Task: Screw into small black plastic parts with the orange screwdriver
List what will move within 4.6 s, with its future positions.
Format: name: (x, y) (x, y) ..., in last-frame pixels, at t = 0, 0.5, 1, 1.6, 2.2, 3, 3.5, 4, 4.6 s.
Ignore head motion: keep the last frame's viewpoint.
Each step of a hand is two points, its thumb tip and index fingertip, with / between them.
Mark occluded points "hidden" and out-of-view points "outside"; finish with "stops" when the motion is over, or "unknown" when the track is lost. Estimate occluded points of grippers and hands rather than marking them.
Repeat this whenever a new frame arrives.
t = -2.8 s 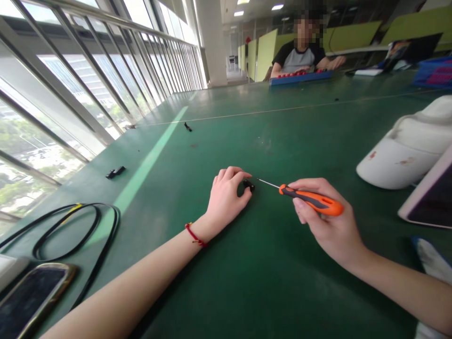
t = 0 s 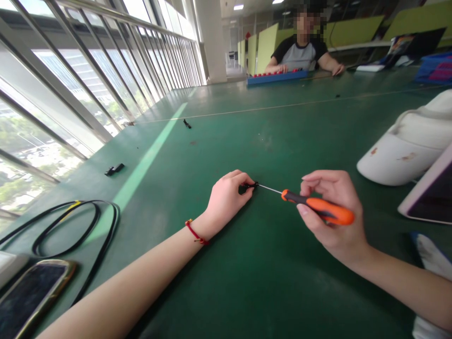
orange and black screwdriver: (314, 204) (313, 205) (312, 205) (312, 205) (300, 209) (278, 224) stops
small black plastic part: (248, 186) (248, 187) (247, 187) (247, 187) (237, 176) (244, 183) (240, 179) (178, 172) (122, 166)
left hand: (249, 188)/(253, 188) (249, 189)/(254, 188) (249, 188)/(252, 189) (248, 188)/(253, 189) (243, 177)/(245, 177) (246, 186)/(248, 185) (243, 182)/(245, 181) unknown
right hand: (296, 203)/(304, 186) (295, 202)/(301, 188) (292, 201)/(297, 190) (294, 202)/(296, 188) (287, 212)/(280, 209) (270, 235)/(260, 223) (270, 235)/(257, 225) stops

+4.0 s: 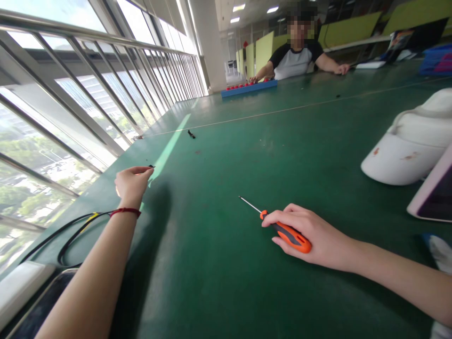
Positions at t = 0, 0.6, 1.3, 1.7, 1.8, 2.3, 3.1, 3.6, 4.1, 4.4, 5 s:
orange and black screwdriver: (281, 229) (282, 228) (281, 228) (281, 228) (281, 227) (344, 142) (281, 156) (280, 158) stops
small black plastic part: (188, 182) (135, 178) (134, 179) (132, 179) stops
small black plastic part: (132, 180) (132, 180) (132, 180) (130, 185) (127, 184) (220, 186) (256, 200) stops
right hand: (276, 242)/(263, 231) (277, 242)/(264, 232) (278, 241)/(264, 232) (276, 244)/(264, 232) (275, 242)/(263, 229) (323, 137)/(334, 133) (271, 140)/(283, 149) (270, 144)/(282, 153) stops

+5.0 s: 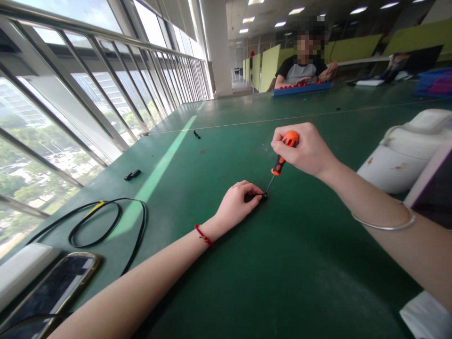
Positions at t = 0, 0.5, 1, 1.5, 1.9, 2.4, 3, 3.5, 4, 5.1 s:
left hand: (260, 197)/(264, 198) (259, 198)/(263, 196) (258, 199)/(260, 198) (255, 196)/(256, 196) (255, 196)/(257, 196) (255, 196)/(257, 196) (255, 196)/(257, 196) (255, 196)/(257, 196) (255, 196)/(257, 196) (256, 196)/(253, 194)
right hand: (273, 147)/(285, 155) (271, 149)/(281, 153) (274, 147)/(272, 149) (268, 153)/(269, 150) (267, 151)/(272, 153) (268, 154)/(268, 149) (268, 147)/(273, 152) (265, 152)/(268, 150) (268, 152)/(272, 151) (268, 152)/(269, 145)

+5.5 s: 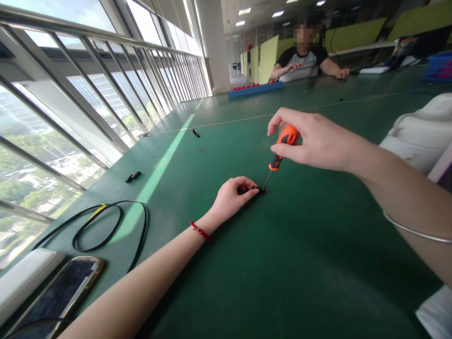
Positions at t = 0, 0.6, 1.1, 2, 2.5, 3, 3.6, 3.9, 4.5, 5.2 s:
orange and black screwdriver: (278, 156) (278, 157) (284, 157) (279, 158) (280, 158) (280, 164) (412, 187) (404, 204) (315, 207) (315, 210)
right hand: (270, 146)/(273, 142) (273, 151)/(272, 144) (270, 142)/(278, 151) (269, 148)/(276, 149) (273, 153)/(272, 146) (265, 161)/(274, 165) (410, 182)/(396, 188) (383, 202)/(379, 201) (305, 211)/(298, 211) (304, 212)/(298, 211)

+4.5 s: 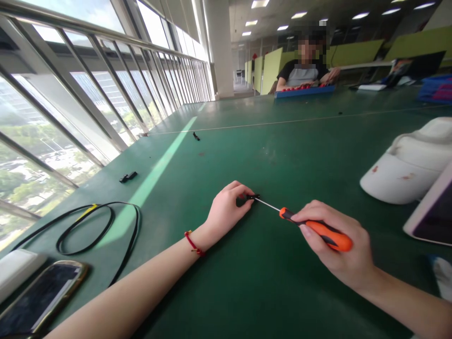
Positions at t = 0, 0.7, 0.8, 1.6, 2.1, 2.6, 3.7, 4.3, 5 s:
orange and black screwdriver: (312, 224) (312, 227) (312, 226) (313, 221) (310, 231) (309, 213) (300, 215) stops
right hand: (302, 227)/(295, 227) (301, 228)/(295, 227) (301, 226)/(295, 227) (302, 227)/(304, 207) (297, 230)/(296, 217) (298, 214)/(297, 212) (291, 215)/(289, 215) stops

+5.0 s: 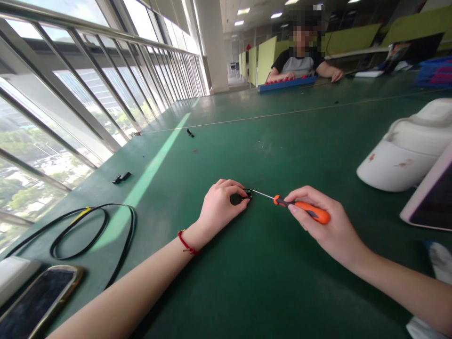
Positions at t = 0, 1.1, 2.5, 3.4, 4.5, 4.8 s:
orange and black screwdriver: (298, 206) (294, 209) (291, 209) (290, 193) (281, 173) (292, 181)
small black plastic part: (244, 194) (145, 180) (124, 174) stops
small black plastic part: (117, 180) hidden (125, 178) (140, 177) (231, 175) (229, 172)
left hand: (246, 200)/(247, 200) (148, 179)/(143, 181) (141, 175)/(142, 181) (154, 180)/(154, 181) (240, 188)/(245, 186) (239, 187)/(244, 184)
right hand: (287, 206)/(286, 207) (283, 210)/(284, 210) (283, 210)/(281, 209) (285, 196)/(286, 196) (273, 170)/(275, 171) (283, 170)/(284, 179)

